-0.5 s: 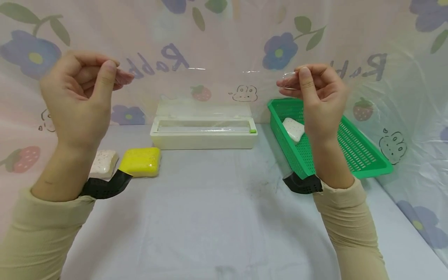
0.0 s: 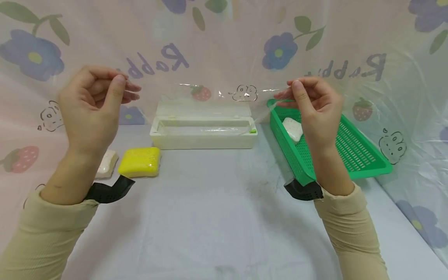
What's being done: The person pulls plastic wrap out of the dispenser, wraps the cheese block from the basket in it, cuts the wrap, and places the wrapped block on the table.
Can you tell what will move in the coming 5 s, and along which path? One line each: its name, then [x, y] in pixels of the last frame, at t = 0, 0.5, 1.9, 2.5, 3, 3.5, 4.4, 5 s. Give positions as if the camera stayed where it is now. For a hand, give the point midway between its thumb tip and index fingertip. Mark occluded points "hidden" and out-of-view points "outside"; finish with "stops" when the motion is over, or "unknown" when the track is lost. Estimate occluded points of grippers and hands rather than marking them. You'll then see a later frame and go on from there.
clear plastic wrap sheet: [206, 105] [206, 121] [210, 162] [209, 176] stops
left hand: [124, 75] [140, 97] [176, 166] [182, 195] [180, 198] [174, 203] [171, 210] [168, 215]
right hand: [294, 83] [281, 99] [251, 165] [250, 195] [250, 198] [255, 205] [260, 203] [263, 218]

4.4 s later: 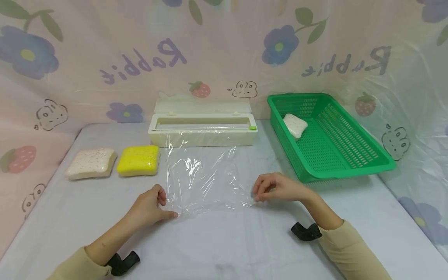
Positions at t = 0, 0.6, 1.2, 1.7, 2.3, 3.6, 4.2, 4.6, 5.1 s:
right hand: [261, 202] [263, 216] [260, 193] [285, 138] [301, 114] [299, 124] [304, 129] [299, 125] [308, 126]

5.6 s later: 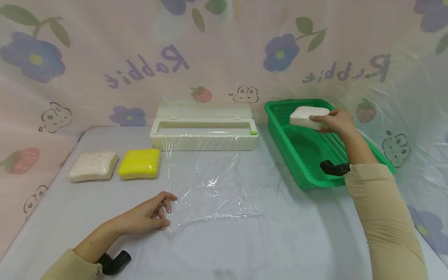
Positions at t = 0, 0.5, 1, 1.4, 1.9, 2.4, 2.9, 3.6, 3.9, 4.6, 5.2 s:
white speckled cheese block: [299, 121] [300, 103] [277, 109] [250, 125] [224, 152] [211, 170] [209, 179] [211, 192] stops
left hand: [175, 213] [174, 213] [175, 213] [175, 212] [175, 211] [174, 214] [174, 215] [174, 216] [174, 216] [172, 237] [165, 216]

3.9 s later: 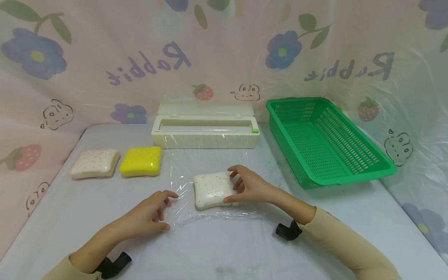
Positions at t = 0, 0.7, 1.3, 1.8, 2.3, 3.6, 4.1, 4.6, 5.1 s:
left hand: [176, 213] [174, 235] [166, 214] [177, 201] [172, 194] [159, 193] [186, 196] [206, 208] [205, 204]
right hand: [228, 189] [252, 224] [259, 206] [251, 195] [251, 187] [252, 184] [240, 191] [230, 203] [228, 200]

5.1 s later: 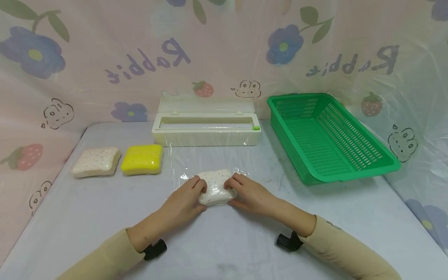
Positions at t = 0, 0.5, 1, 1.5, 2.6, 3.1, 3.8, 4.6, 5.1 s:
clear plastic wrap sheet: [211, 173] [210, 168] [210, 160] [210, 158] [211, 153] [210, 153] [209, 153] [185, 155] [185, 155]
white speckled cheese block: [216, 187] [214, 181] [213, 169] [211, 163] [211, 154] [211, 154] [216, 150] stops
left hand: [206, 202] [204, 190] [202, 169] [200, 155] [193, 147] [178, 155] [164, 148] [167, 136] [186, 128]
right hand: [229, 197] [228, 185] [226, 164] [226, 152] [226, 144] [241, 151] [242, 153] [261, 132] [256, 124]

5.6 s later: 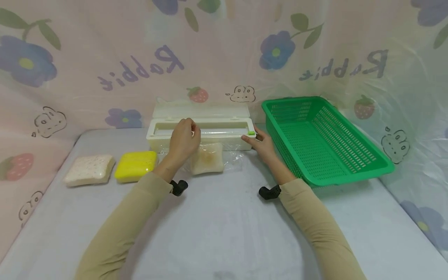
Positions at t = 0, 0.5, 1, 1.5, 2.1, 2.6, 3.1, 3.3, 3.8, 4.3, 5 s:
small green cutter slider: [251, 133] [251, 133] [251, 133] [252, 133] [252, 133] [251, 134] [250, 133] [250, 133] [249, 134] [241, 134] [234, 134]
left hand: [197, 129] [223, 125] [243, 127] [253, 128] [253, 133] [250, 132] [249, 133] [250, 134] [248, 134] [242, 134] [235, 134]

